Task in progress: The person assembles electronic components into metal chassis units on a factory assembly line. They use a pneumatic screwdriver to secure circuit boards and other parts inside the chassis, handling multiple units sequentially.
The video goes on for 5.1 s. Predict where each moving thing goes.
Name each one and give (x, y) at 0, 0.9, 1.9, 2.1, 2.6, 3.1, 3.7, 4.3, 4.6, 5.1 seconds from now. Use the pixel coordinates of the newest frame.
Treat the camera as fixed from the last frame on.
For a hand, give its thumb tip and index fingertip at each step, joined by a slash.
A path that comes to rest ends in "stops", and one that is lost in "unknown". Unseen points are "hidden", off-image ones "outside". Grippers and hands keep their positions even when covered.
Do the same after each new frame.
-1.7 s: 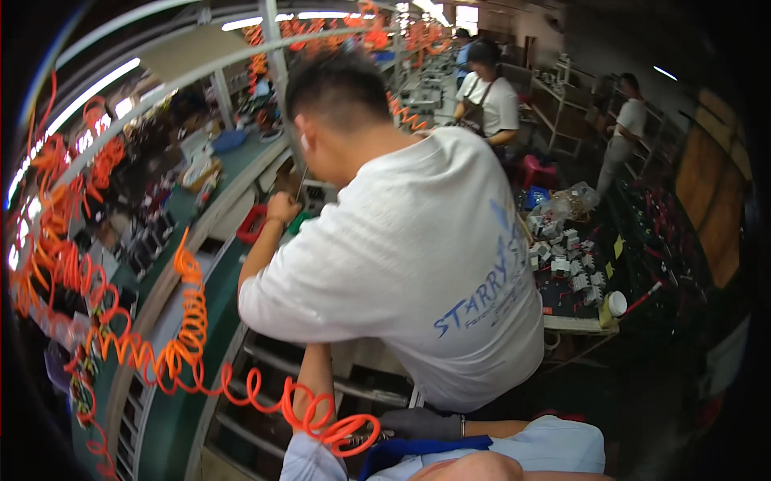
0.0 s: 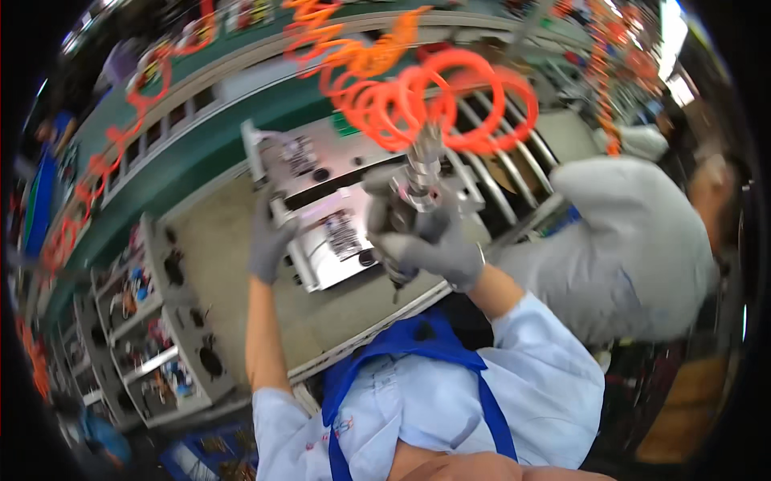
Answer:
pneumatic screwdriver: (407, 216) (278, 356) (316, 340) (366, 340) (431, 343) (464, 384) (574, 431) (577, 416) (575, 416) (581, 419)
left hand: (299, 218)/(278, 182) outside (306, 456)/(297, 454) (284, 416)/(273, 409) (409, 312)/(413, 296) (500, 370)/(512, 361) (567, 304)/(567, 297) (545, 235)/(545, 229) (549, 230)/(548, 222) (599, 315)/(599, 308)
right hand: (398, 241)/(380, 187) (265, 359)/(270, 335) (285, 332)/(277, 325) (321, 336)/(321, 324) (422, 362)/(425, 341) (466, 396)/(475, 376) (569, 435)/(582, 418) (574, 419)/(580, 404) (571, 419)/(581, 403) (573, 430)/(580, 410)

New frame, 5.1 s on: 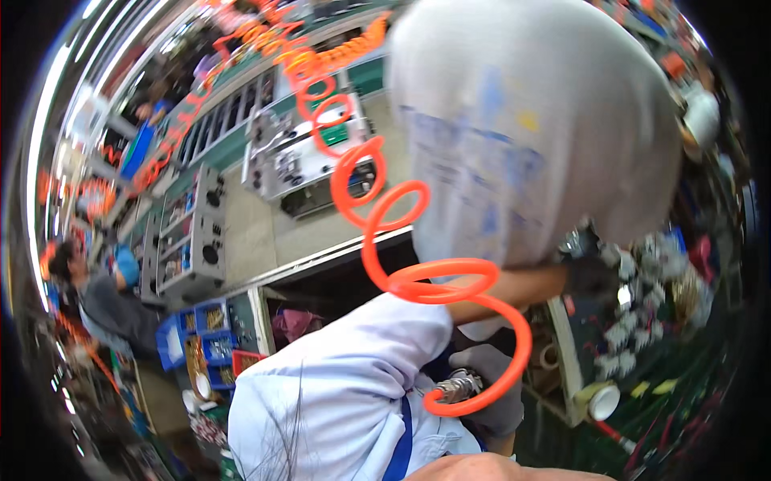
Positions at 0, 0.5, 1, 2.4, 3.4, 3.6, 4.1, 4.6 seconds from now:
pneumatic screwdriver: (464, 385) (310, 180) (241, 127) (315, 45) (328, 57) stops
left hand: (590, 277)/(593, 270) (323, 221)/(340, 226) (254, 182)/(265, 181) (308, 95)/(322, 104) (337, 111)/(332, 103) (337, 111)/(332, 104) (335, 109)/(328, 101) (341, 109)/(335, 100)
right hand: (446, 398)/(459, 363) (296, 198)/(304, 173) (236, 113)/(243, 101) (319, 35)/(318, 21) (320, 56)/(319, 49) (314, 56)/(313, 51) stops

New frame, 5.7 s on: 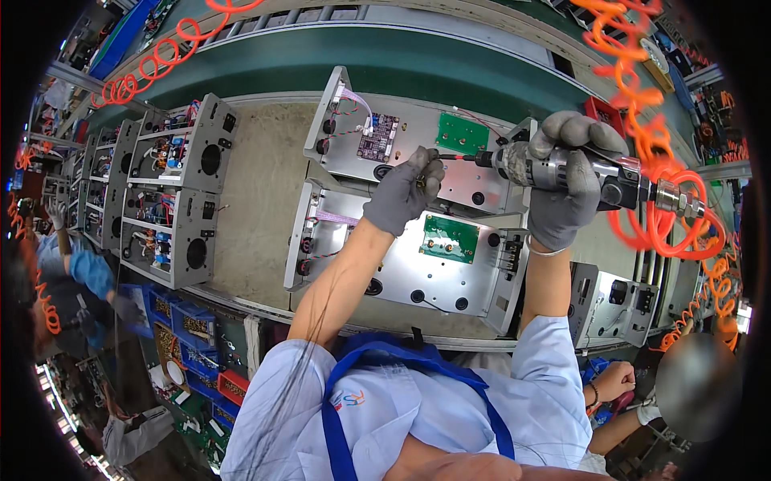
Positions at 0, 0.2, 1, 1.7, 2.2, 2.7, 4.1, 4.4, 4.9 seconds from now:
pneumatic screwdriver: (566, 172) (566, 169) (518, 143) (497, 67) (488, 59) (507, 75) (555, 100) (549, 95) (551, 78)
left hand: (419, 147)/(437, 156) (417, 148)/(432, 156) (447, 162)/(450, 159) (427, 182)/(438, 181) (428, 178)/(441, 181) (421, 152)/(435, 156) (483, 120)/(491, 121) (482, 121)/(492, 123) (468, 112)/(478, 116)
right hand: (576, 164)/(602, 129) (577, 164)/(603, 129) (553, 108)/(549, 94) (482, 52)/(488, 37) (474, 47)/(479, 33) (493, 60)/(496, 39) (544, 83)/(554, 71) (536, 80)/(545, 68) (526, 68)/(530, 55)

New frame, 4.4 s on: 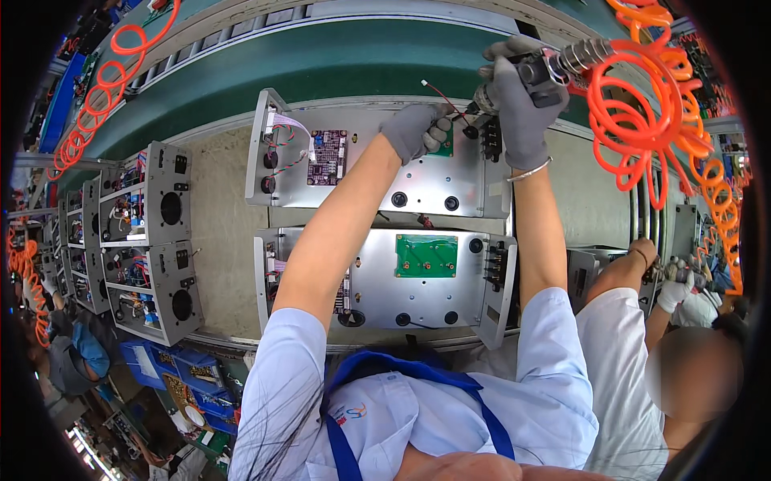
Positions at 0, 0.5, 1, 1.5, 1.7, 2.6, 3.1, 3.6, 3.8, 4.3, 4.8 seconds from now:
pneumatic screwdriver: (520, 78) (517, 56) (588, 312) hidden hidden hidden (468, 326) stops
left hand: (444, 112)/(456, 112) (424, 107)/(436, 109) (302, 190)/(341, 178) (257, 344)/(286, 328) (279, 366)/(287, 344) (288, 409)/(287, 398) (415, 443)/(432, 434) (428, 424)/(430, 414) (432, 426)/(434, 415) (352, 432)/(350, 422) (303, 470)/(310, 467)
right hand: (501, 60)/(510, 44) (486, 49)/(489, 31) (554, 334)/(565, 327) (500, 258)/(508, 253) (466, 242)/(469, 234) (320, 390)/(306, 390) (429, 410)/(420, 407) (560, 407)/(559, 400) (588, 377)/(586, 369) (562, 406)/(566, 391) (321, 471)/(312, 459)

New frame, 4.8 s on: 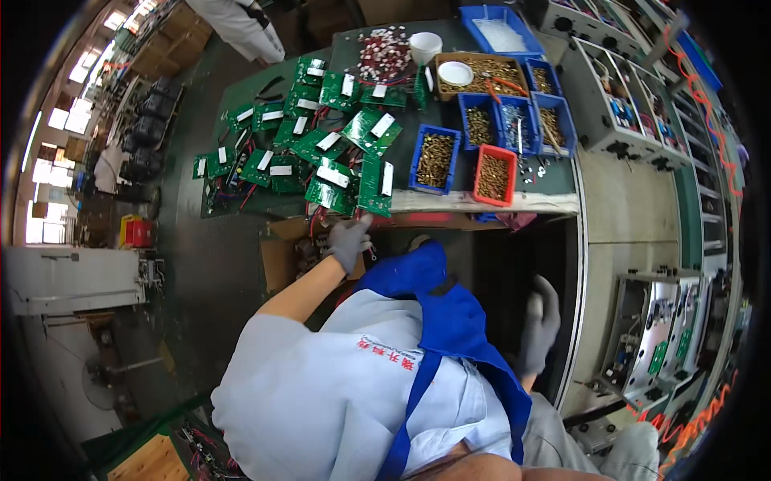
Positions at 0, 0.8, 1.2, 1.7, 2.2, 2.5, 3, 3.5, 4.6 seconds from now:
green circuit board with red and blue wires: (333, 189) (317, 213) (275, 247) (496, 184) (614, 196) (604, 206) (608, 185) stops
green circuit board with red and blue wires: (376, 184) (365, 203) (345, 211) (647, 247) (691, 292) (698, 270) (701, 258) (711, 324) (680, 337)
left hand: (367, 219)/(363, 227) (317, 232)/(321, 232) (271, 264)/(277, 263) (463, 194)/(461, 186) (606, 191)/(601, 188) (603, 200)/(599, 197) (685, 247)/(693, 199) (715, 324)/(730, 292) (578, 175)/(575, 166)
right hand: (534, 297)/(538, 281) (375, 196)/(365, 190) (360, 206)/(343, 201) (646, 277)/(647, 266) (686, 321)/(687, 316) (697, 295)/(697, 288) (691, 270)/(701, 268) (712, 328)/(709, 317) (685, 343)/(680, 345)

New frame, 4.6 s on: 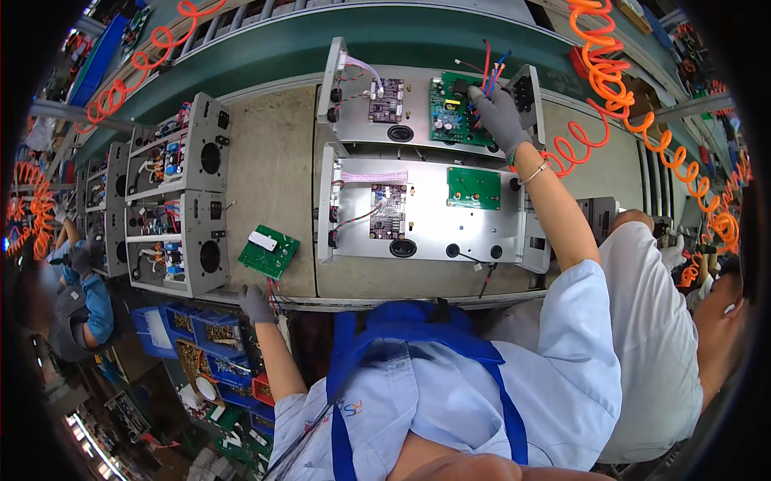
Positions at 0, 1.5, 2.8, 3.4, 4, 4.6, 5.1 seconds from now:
green circuit board with red and blue wires: (269, 251) (485, 165) (460, 236) (445, 236) (446, 232) (469, 241) (460, 228)
left hand: (255, 284)/(249, 278) (447, 273)/(464, 243) (448, 265)/(444, 230) (441, 268)/(439, 235) (440, 268)/(438, 233) (449, 278)/(448, 243) (443, 267)/(438, 232)
right hand: (476, 90)/(479, 96) (511, 205)/(511, 190) (490, 238)/(493, 225) (479, 247)/(482, 229) (481, 240)/(485, 225) (493, 251)/(495, 239) (484, 237)/(485, 224)

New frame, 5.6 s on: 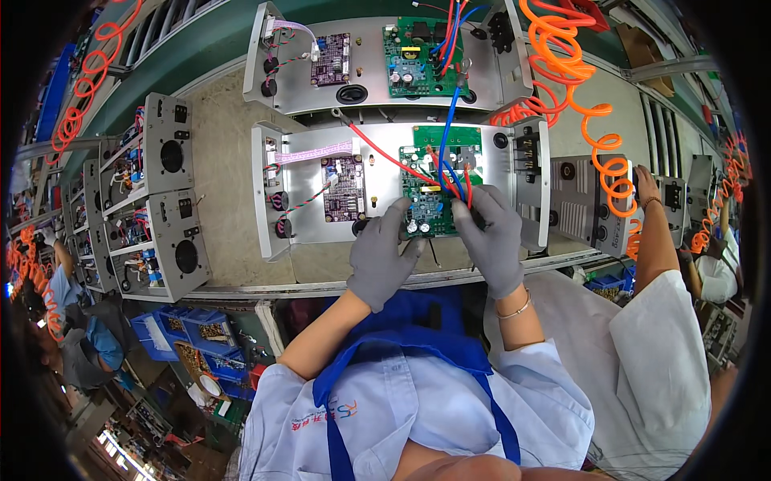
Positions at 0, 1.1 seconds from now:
left hand: (420, 243)/(407, 202) (389, 264)/(372, 227)
right hand: (460, 205)/(461, 194) (508, 195)/(516, 180)

